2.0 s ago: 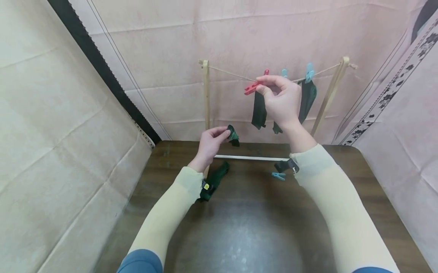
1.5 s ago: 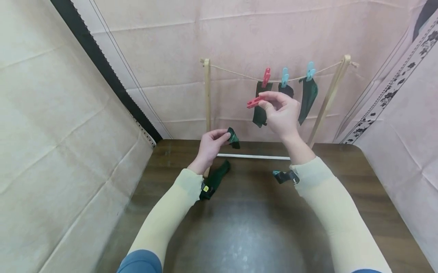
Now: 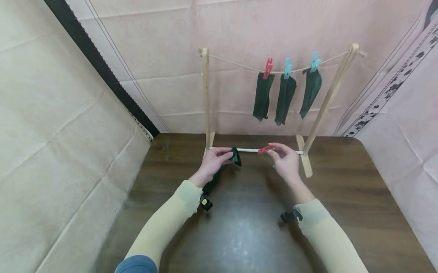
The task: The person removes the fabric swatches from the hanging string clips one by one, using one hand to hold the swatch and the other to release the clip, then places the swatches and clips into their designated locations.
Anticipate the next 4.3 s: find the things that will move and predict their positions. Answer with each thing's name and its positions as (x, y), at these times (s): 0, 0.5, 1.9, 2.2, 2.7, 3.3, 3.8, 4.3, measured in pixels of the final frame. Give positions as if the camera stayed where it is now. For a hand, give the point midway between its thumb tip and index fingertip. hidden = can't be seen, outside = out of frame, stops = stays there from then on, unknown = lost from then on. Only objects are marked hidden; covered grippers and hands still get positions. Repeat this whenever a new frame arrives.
dark green fabric swatch: (235, 157) (240, 160) (232, 175) (232, 176) (231, 177) stops
red clothespin: (266, 149) (278, 158) (278, 160) (278, 160) (278, 161) (281, 166) (282, 170) (284, 174)
left hand: (232, 152) (237, 155) (218, 179) (218, 183) (218, 187) (219, 182) (216, 173) (214, 170)
right hand: (267, 147) (279, 156) (279, 158) (279, 158) (279, 159) (281, 165) (283, 171) (285, 173)

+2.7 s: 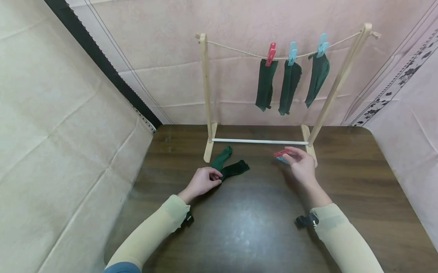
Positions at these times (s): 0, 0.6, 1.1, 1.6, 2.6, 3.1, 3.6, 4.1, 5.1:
red clothespin: (281, 153) (285, 159) (285, 163) (287, 166) stops
left hand: (220, 180) (221, 175) (218, 166) (216, 162) (214, 160) (213, 160) (213, 159) (213, 158) (213, 155)
right hand: (283, 151) (285, 157) (287, 163) (289, 165) (291, 169) (291, 169) (291, 168) (292, 166) (292, 164)

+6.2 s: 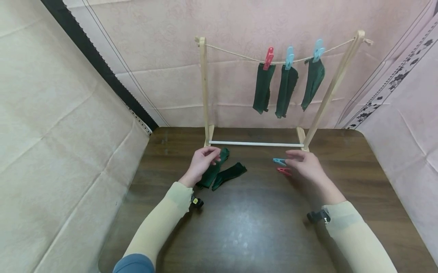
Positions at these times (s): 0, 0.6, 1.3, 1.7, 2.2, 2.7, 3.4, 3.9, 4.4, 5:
left hand: (219, 150) (225, 145) (232, 140) (236, 136) (239, 128) (246, 116) (251, 103) (254, 100) (253, 103) (249, 107)
right hand: (285, 156) (284, 150) (283, 145) (281, 141) (277, 133) (273, 117) (272, 100) (270, 87) (272, 80) (277, 68)

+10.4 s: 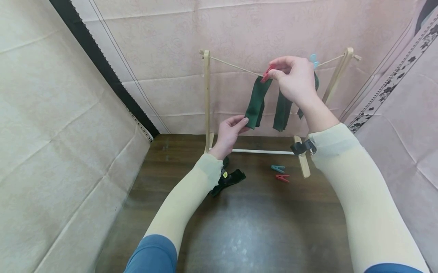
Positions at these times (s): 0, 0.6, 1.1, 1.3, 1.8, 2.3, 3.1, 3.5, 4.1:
dark green fabric swatch: (257, 102) (258, 102) (257, 103) (258, 102) (258, 103) (259, 103) (250, 125) (249, 127) (247, 128)
red clothespin: (268, 74) (267, 74) (267, 74) (268, 74) (268, 75) (269, 74) (274, 64) (273, 66) (275, 75)
right hand: (268, 67) (268, 66) (268, 66) (269, 66) (269, 66) (271, 64) (277, 55) (278, 57) (279, 68)

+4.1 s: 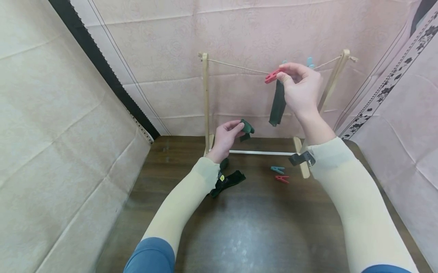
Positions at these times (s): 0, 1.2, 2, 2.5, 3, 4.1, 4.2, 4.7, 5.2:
dark green fabric swatch: (246, 129) (245, 129) (238, 135) (233, 141) (226, 150) (213, 152) (212, 152) (198, 152) (187, 159)
red clothespin: (272, 77) (272, 83) (273, 116) (274, 139) (278, 151) (285, 166) (285, 166) (290, 168) (291, 169)
left hand: (242, 123) (241, 123) (234, 131) (228, 137) (221, 146) (207, 148) (206, 147) (192, 148) (179, 156)
right hand: (277, 69) (275, 77) (276, 113) (276, 136) (279, 149) (288, 164) (288, 165) (292, 168) (294, 169)

